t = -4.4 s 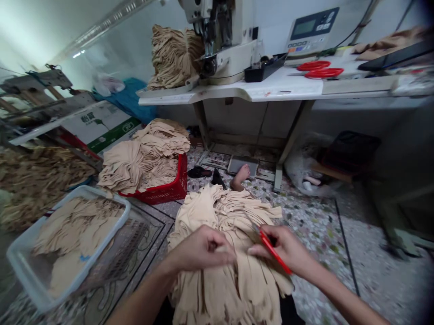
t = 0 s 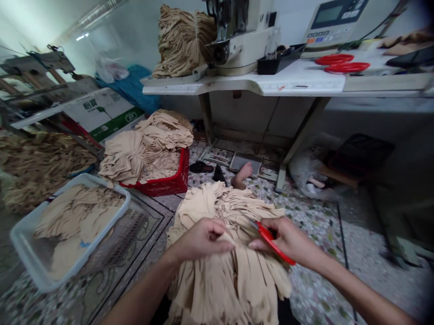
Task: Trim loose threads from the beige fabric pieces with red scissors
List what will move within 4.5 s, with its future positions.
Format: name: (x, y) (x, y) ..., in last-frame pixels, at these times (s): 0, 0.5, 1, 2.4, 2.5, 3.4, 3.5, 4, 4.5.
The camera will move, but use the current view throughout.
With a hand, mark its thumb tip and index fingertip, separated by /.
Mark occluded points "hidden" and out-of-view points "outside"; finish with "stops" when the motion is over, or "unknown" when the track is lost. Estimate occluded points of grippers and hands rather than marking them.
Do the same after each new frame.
red-handled scissors: (267, 237) (246, 191) (215, 193) hidden hidden (222, 205) (221, 198) (231, 234) (227, 212)
bundle of beige fabric pieces: (227, 253) (220, 248) (219, 242) (217, 216) (219, 212) (214, 234) (212, 237) (219, 239) (209, 238)
right hand: (251, 243)/(272, 241) (233, 197)/(241, 202) (203, 193)/(218, 197) unknown

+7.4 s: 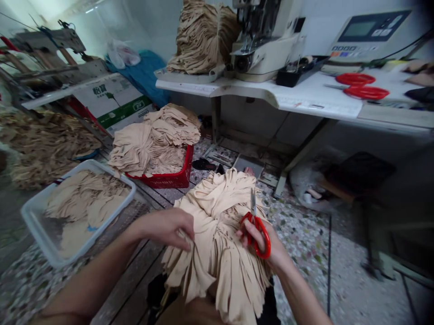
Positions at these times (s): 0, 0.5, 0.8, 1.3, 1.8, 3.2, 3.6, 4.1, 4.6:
red-handled scissors: (254, 224) (265, 223) (259, 206) (275, 210) (272, 214) (272, 248) (269, 247) (281, 249) (271, 228)
left hand: (192, 254)/(194, 248) (224, 193)/(221, 191) (234, 209)/(230, 209) (247, 208)/(241, 206) (245, 212)/(238, 213) (261, 220)/(253, 220) (265, 231)/(253, 230) (239, 229)/(238, 229) (236, 210)/(233, 208)
right hand: (244, 220)/(243, 230) (248, 219)/(254, 229) (237, 208)/(249, 205) (251, 214)/(260, 210) (256, 213)/(262, 216) (257, 247)/(273, 251) (255, 247)/(273, 251) (262, 245)/(277, 254) (255, 228)/(262, 236)

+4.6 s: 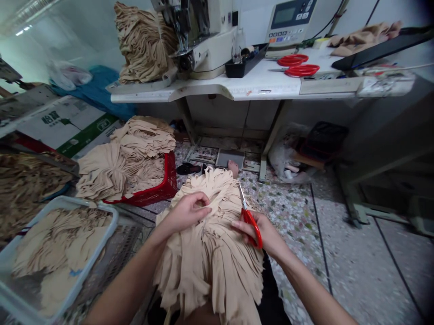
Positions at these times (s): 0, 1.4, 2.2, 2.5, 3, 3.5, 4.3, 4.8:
red-handled scissors: (248, 218) (246, 236) (250, 246) (267, 240) (240, 218) (226, 177) (237, 201) (233, 222)
left hand: (211, 210)/(209, 209) (223, 213)/(217, 218) (235, 233)/(215, 233) (203, 283)/(206, 276) (201, 203)/(200, 203) (195, 199)/(193, 196) (207, 202)/(206, 203) (209, 198)/(211, 199)
right hand: (231, 222)/(242, 228) (232, 242)/(250, 241) (236, 254)/(254, 253) (251, 242)/(268, 249) (224, 221)/(236, 226) (204, 183)/(217, 183) (219, 206)/(233, 209) (220, 224)/(233, 225)

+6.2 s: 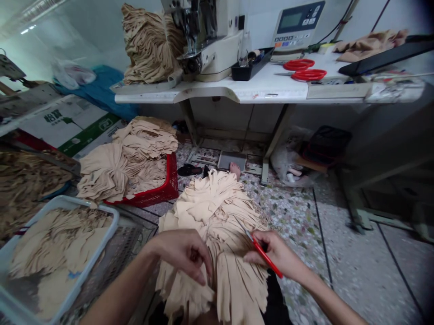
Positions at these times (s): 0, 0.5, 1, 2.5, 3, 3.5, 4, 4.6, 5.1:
red-handled scissors: (260, 248) (244, 225) (237, 211) (243, 236) (244, 238) (249, 243) (257, 247) (230, 213) (225, 182)
left hand: (207, 283)/(215, 275) (213, 206)/(211, 202) (211, 214)/(210, 210) (221, 212)/(220, 212) (225, 214)/(222, 217) (228, 219)/(224, 221) (216, 260)/(215, 259) (202, 201)/(200, 201) (208, 206)/(204, 205)
right hand: (243, 256)/(263, 253) (229, 229)/(243, 234) (222, 216)/(231, 217) (230, 238)/(246, 243) (231, 241)/(245, 245) (235, 246)/(249, 248) (240, 254)/(261, 254) (215, 219)/(228, 220) (204, 192)/(217, 189)

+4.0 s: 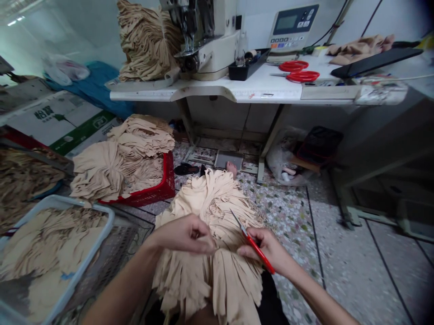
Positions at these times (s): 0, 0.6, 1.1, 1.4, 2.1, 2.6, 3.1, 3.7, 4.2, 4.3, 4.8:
red-handled scissors: (253, 242) (226, 210) (222, 179) (240, 169) (245, 193) (241, 224) (237, 227) (239, 230) (245, 236) (249, 229) (233, 218)
left hand: (213, 255)/(211, 254) (199, 198)/(197, 198) (205, 203)/(201, 202) (208, 214)/(211, 206) (221, 207)/(216, 203) (212, 203)/(211, 204) (217, 206)/(216, 207) (222, 212)/(220, 214) (214, 251)/(215, 248) (202, 270)/(209, 263) (203, 194)/(202, 191)
right hand: (236, 250)/(257, 249) (212, 216)/(225, 216) (201, 189)/(213, 186) (222, 182)/(236, 181) (223, 204)/(235, 198) (227, 227)/(242, 227) (225, 231)/(240, 231) (225, 237)/(240, 233) (228, 241)/(247, 239) (232, 237)/(251, 237) (219, 223)/(231, 226)

